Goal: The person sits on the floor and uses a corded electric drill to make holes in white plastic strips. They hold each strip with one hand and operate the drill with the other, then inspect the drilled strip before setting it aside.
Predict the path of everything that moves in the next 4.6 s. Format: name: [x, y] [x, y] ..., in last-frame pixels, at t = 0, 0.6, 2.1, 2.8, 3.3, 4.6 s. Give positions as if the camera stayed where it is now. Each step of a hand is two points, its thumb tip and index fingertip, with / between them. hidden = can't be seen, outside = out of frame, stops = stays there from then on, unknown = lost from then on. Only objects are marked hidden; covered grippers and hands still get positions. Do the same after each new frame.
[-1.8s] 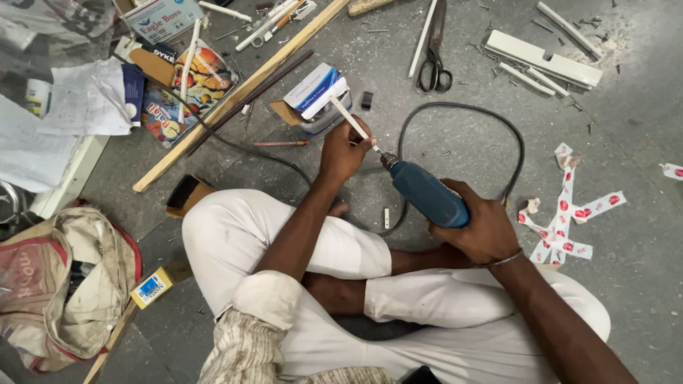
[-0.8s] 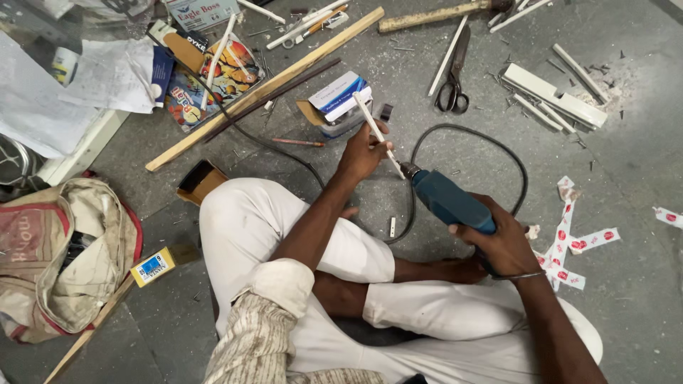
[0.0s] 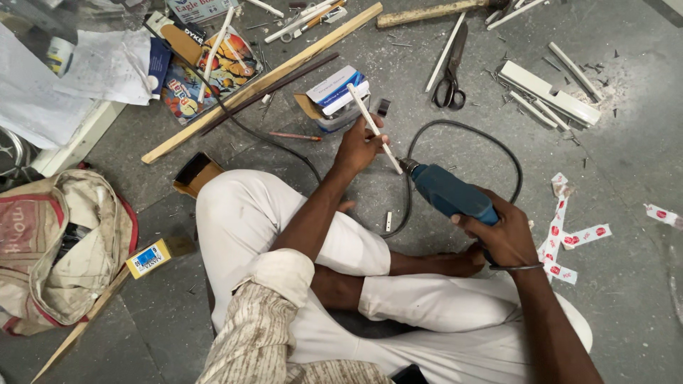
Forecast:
blue corded electric drill: [450, 193] [453, 191] [455, 190] [453, 193] [447, 195] [432, 196]
right hand: [457, 220]/[467, 191] [459, 217]/[469, 190] [462, 216]/[471, 190] [461, 220]/[472, 191] [453, 227]/[465, 187] [431, 228]/[448, 184]

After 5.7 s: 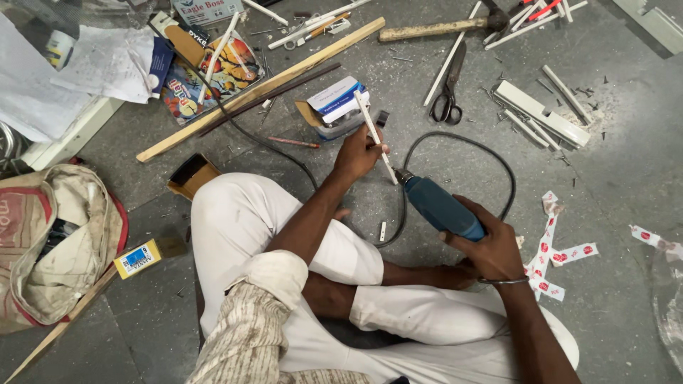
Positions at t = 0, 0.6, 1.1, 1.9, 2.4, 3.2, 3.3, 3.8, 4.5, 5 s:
blue corded electric drill: [441, 207] [442, 207] [439, 208] [437, 210] [432, 208] [428, 208] [427, 208] [431, 209] [440, 204] [441, 206]
right hand: [442, 237]/[455, 198] [443, 237]/[458, 199] [439, 239]/[456, 204] [438, 238]/[452, 204] [431, 237]/[447, 202] [427, 238]/[444, 199] [428, 238]/[444, 200] [431, 240]/[448, 202] [443, 235]/[454, 202] [445, 237]/[454, 203]

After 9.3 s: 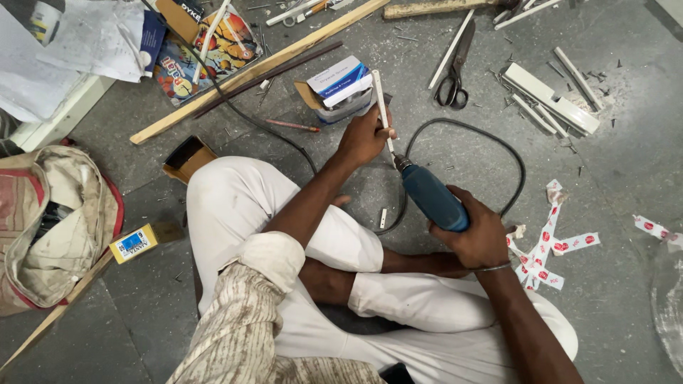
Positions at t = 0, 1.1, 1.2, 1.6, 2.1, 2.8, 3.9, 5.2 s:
blue corded electric drill: [432, 195] [440, 194] [444, 195] [448, 187] [450, 189] [448, 185] [452, 190] [453, 190]
white plastic strip: [385, 116] [383, 111] [382, 108] [367, 100] [368, 107] [366, 100] [380, 113] [380, 112]
left hand: [394, 132]/[388, 119] [390, 126]/[386, 123] [394, 120]/[389, 111] [382, 128]/[375, 110] [385, 132]/[382, 119] [383, 132]/[378, 119] [389, 136]/[387, 122] [393, 137]/[391, 125]
right hand: [432, 223]/[448, 188] [439, 236]/[461, 181] [445, 234]/[464, 185] [449, 231]/[460, 181] [453, 226]/[463, 181] [452, 223]/[463, 179] [458, 225]/[470, 180] [457, 225]/[468, 180]

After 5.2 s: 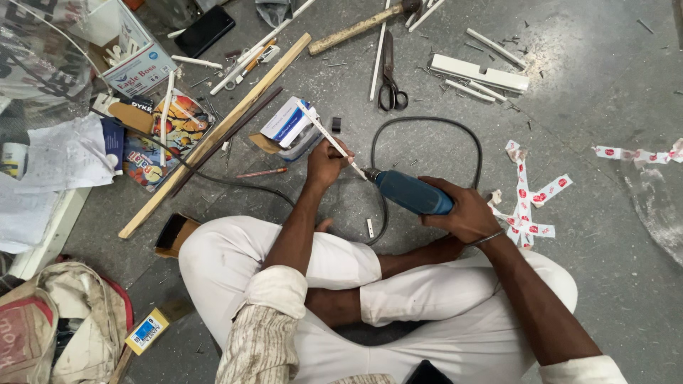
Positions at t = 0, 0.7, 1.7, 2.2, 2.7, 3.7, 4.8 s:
right hand: [424, 223]/[423, 179] [421, 225]/[420, 181] [411, 230]/[412, 182] [411, 225]/[412, 177] [412, 230]/[412, 180] [421, 224]/[420, 179] [419, 226]/[420, 182]

